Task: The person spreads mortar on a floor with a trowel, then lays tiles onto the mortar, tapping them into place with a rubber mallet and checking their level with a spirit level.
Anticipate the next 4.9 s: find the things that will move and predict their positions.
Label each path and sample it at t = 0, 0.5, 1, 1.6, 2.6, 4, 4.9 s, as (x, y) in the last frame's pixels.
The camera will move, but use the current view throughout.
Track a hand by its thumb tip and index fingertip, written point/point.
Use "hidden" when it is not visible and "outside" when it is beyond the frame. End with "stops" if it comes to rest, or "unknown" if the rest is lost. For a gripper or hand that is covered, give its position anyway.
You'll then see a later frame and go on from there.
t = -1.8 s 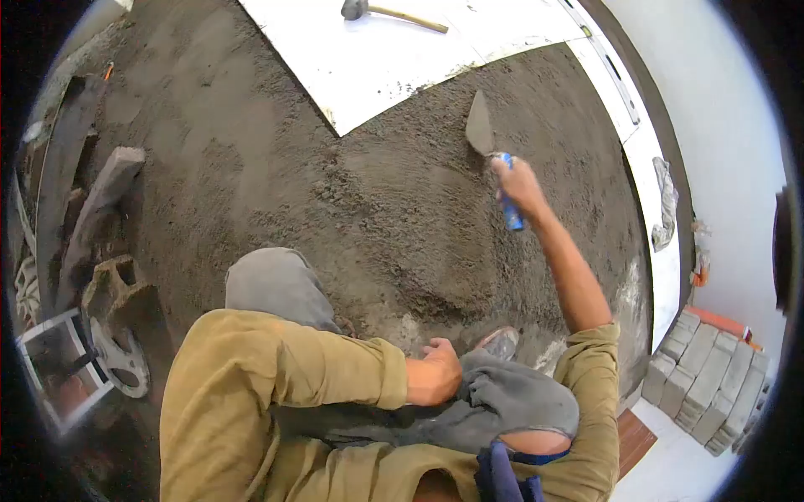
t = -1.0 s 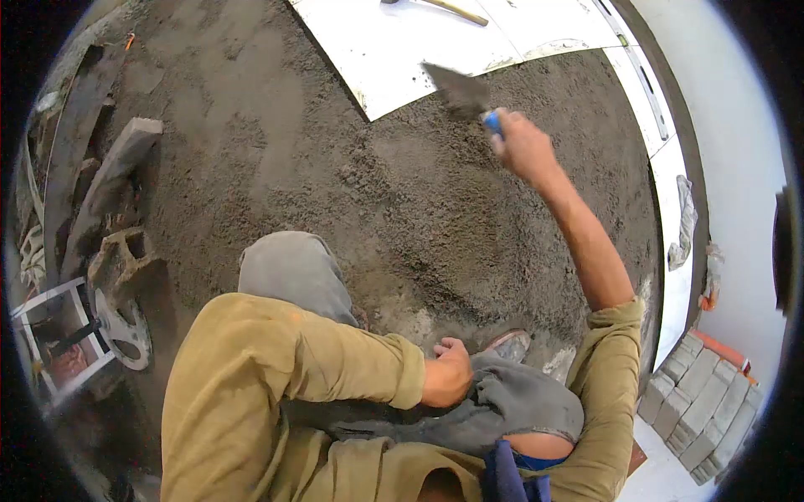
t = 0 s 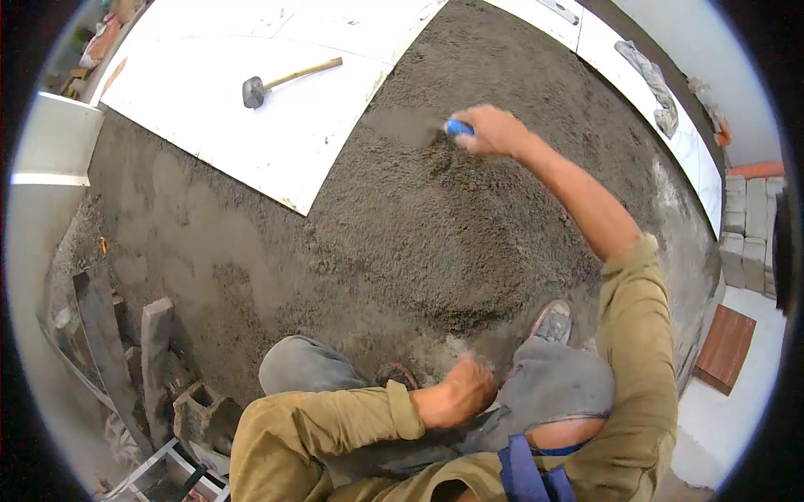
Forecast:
trowel with blue handle: (436, 128) (421, 115) (414, 96) (429, 106) (486, 230) (607, 272) (527, 284)
left hand: (469, 400)/(464, 391) (468, 407)/(479, 387) (476, 403)/(472, 387) (475, 404)/(472, 392) (484, 393)/(478, 388) (474, 405)/(475, 397) (479, 403)/(475, 397)
right hand: (463, 139)/(457, 129) (417, 121)/(426, 134) (415, 102)/(428, 117) (445, 118)/(448, 104) (511, 238)/(508, 220) (607, 272)/(600, 287) (543, 294)/(557, 287)

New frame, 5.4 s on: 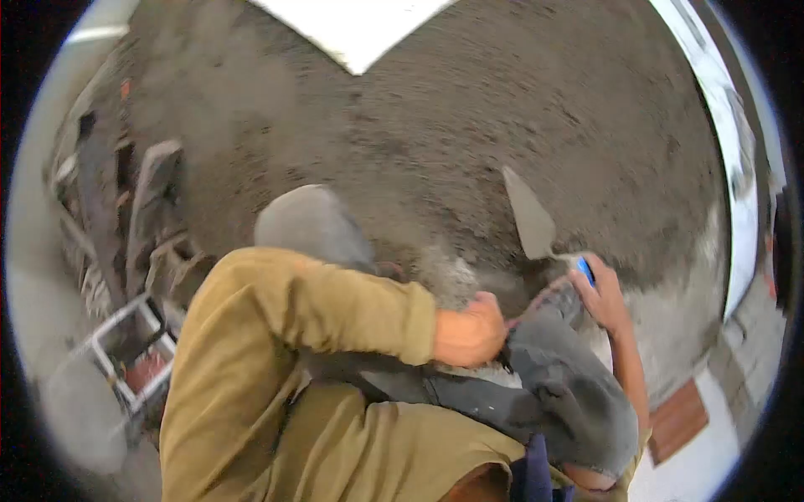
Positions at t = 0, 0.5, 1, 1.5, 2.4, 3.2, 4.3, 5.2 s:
trowel with blue handle: (553, 251) (558, 242) (556, 263) (553, 229) (660, 121) (515, 168) (498, 241) (448, 105)
left hand: (458, 353)/(456, 346) (461, 347)/(461, 341) (461, 347)/(461, 340) (462, 343)/(474, 336) (502, 442)/(496, 428) outside/(503, 488) outside/(473, 485) (497, 478)/(515, 455)
right hand: (572, 275)/(579, 264) (577, 258)/(583, 258) (569, 288)/(575, 265) (567, 254)/(573, 234) (652, 115)/(647, 125) (520, 177)/(535, 180) (487, 238)/(485, 250) (455, 124)/(476, 109)

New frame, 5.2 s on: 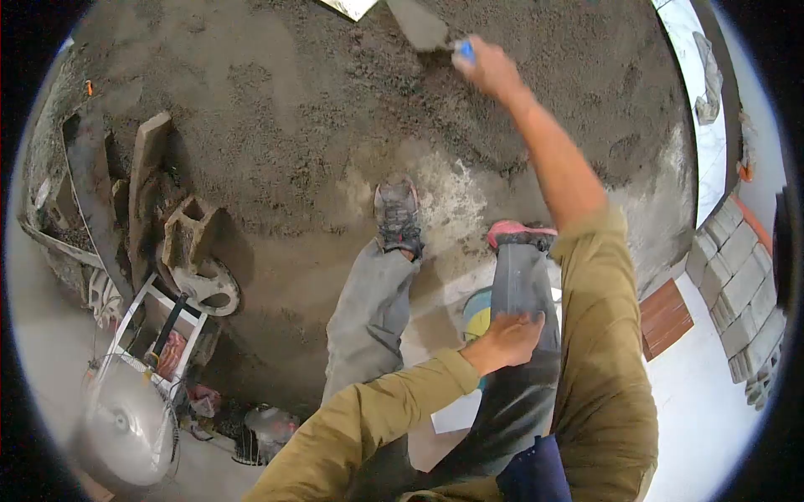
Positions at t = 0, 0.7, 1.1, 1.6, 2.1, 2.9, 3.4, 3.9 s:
trowel with blue handle: (446, 44) (539, 226) (535, 229) (606, 178) stops
left hand: (522, 338)/(531, 317) (521, 337)/(525, 317) (482, 363)/(484, 342) (566, 394)/(551, 361) (705, 375)/(724, 336) (706, 297)/(704, 292) (671, 352)/(667, 350) (638, 364)/(632, 361)
right hand: (454, 59)/(468, 46) (538, 252)/(542, 237) (526, 235)/(530, 235) (628, 269)/(620, 269) (641, 373)/(631, 357) (678, 347)/(678, 350) (675, 332)/(676, 342) (676, 332)/(675, 335)

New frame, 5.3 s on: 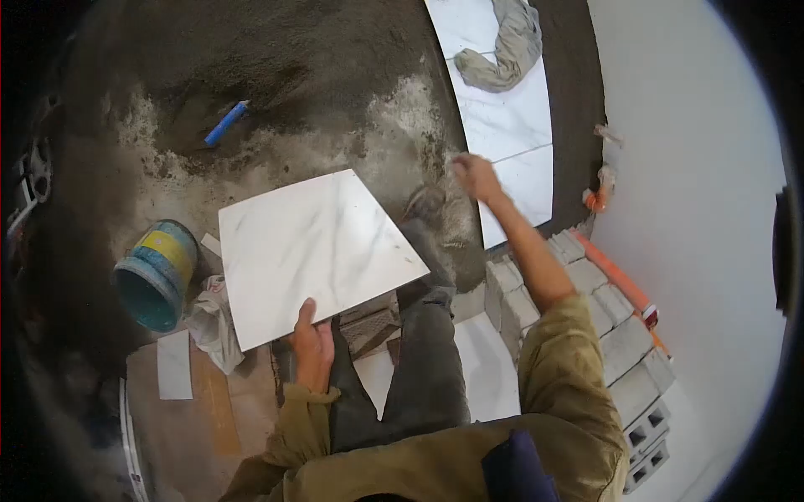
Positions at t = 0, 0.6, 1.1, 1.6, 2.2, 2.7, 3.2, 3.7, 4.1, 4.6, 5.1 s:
white marbled tile with brown back: (314, 254) (303, 259) (306, 262) (183, 361) (167, 346) (163, 358) (161, 354) (152, 360) (138, 377) (135, 375) (128, 356)
gray rag: (507, 53) (503, 40) (565, 42) (192, 272) (160, 275) (131, 235) (119, 256) (165, 368) (121, 356) (121, 359) (105, 297)
left hand: (311, 302)/(302, 289) (292, 301)/(294, 293) (312, 321)/(308, 312) (202, 421)/(204, 412) (185, 401)/(187, 387) (177, 404)/(177, 394) (186, 403)/(190, 394) (184, 404)/(179, 393) (164, 411)/(163, 400) (165, 406)/(166, 397) (162, 387)/(163, 373)
right hand: (457, 167)/(457, 162) (469, 66)/(470, 59) (611, 4)/outside (78, 382)/(82, 350) (147, 290)/(143, 271) (73, 288)/(79, 265) (85, 319)/(70, 313) (179, 393)/(153, 378) (130, 369)/(117, 354) (138, 375)/(124, 361) (112, 326)/(96, 318)

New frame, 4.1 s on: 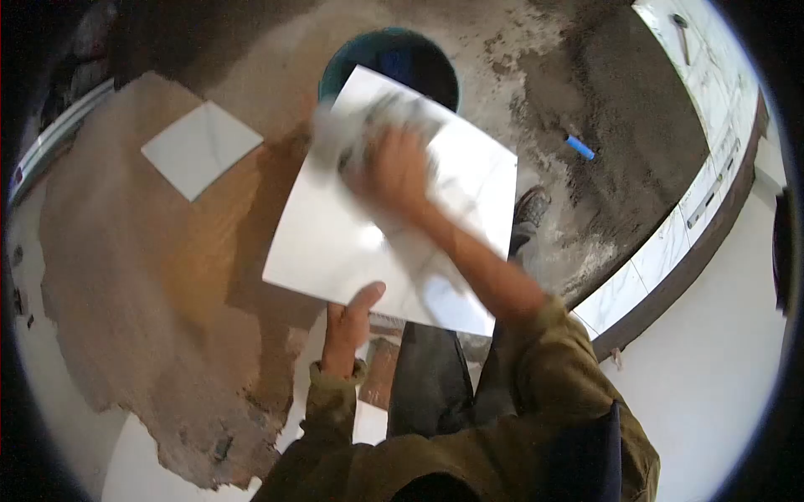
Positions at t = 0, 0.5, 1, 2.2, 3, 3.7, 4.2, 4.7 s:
white marbled tile with brown back: (396, 207) (439, 211) (391, 163) (369, 106) (361, 138) (393, 120) (394, 125) (403, 127)
gray rag: (374, 141) (373, 150) (488, 101) (439, 94) (379, 41) (387, 179) (287, 275) (486, 70)
left hand: (377, 286)/(368, 263) (374, 278)/(368, 261) (356, 237)/(356, 216) (347, 186)/(350, 178) (324, 201)/(347, 181) (304, 184)/(323, 171) (281, 282)/(292, 258) (327, 155)/(311, 152)
right hand: (353, 164)/(373, 130) (368, 192)/(381, 155) (468, 136)/(476, 100) (401, 157)/(386, 123) (319, 91)/(329, 68) (398, 210)/(380, 191) (287, 281)/(289, 244) (443, 73)/(442, 42)

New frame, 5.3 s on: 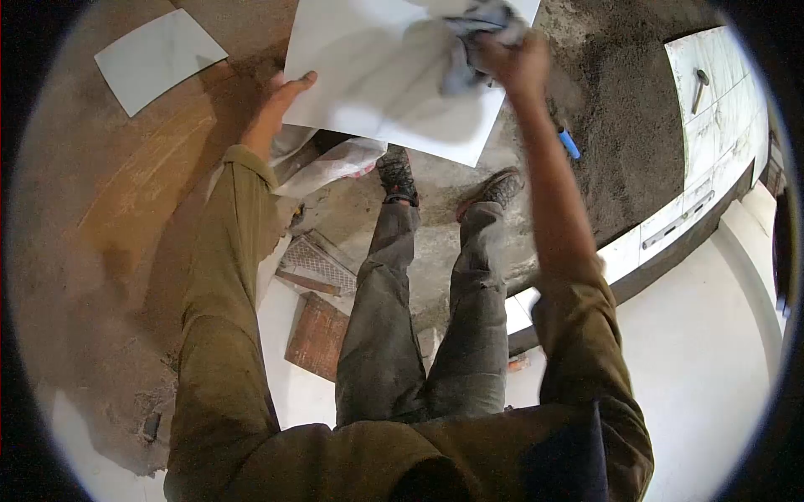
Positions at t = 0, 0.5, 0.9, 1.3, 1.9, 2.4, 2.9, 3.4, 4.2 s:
white marbled tile with brown back: (404, 63) (411, 42) (407, 42) (413, 41) (477, 82) (661, 241) (699, 245) (684, 199) (697, 164)
gray rag: (480, 44) (299, 32) (554, 20) (444, 198) (558, 324) (562, 295) (562, 295) (562, 295) hidden
left hand: (316, 74)/(310, 72) (314, 77)/(307, 66) (314, 75)/(304, 73) (311, 79)/(305, 78) (351, 103)/(333, 88) (638, 275)/(623, 245) (693, 250)/(687, 237) (689, 215)/(683, 206) (707, 209)/(707, 204)
right hand: (473, 51)/(498, 44) (317, 24)/outside (564, 1)/(583, 1) (484, 247)/(490, 216) (573, 358)/(580, 359) (550, 400)/(550, 388) (655, 304)/(648, 304) (672, 243)/(664, 242) (696, 224)/(694, 224)

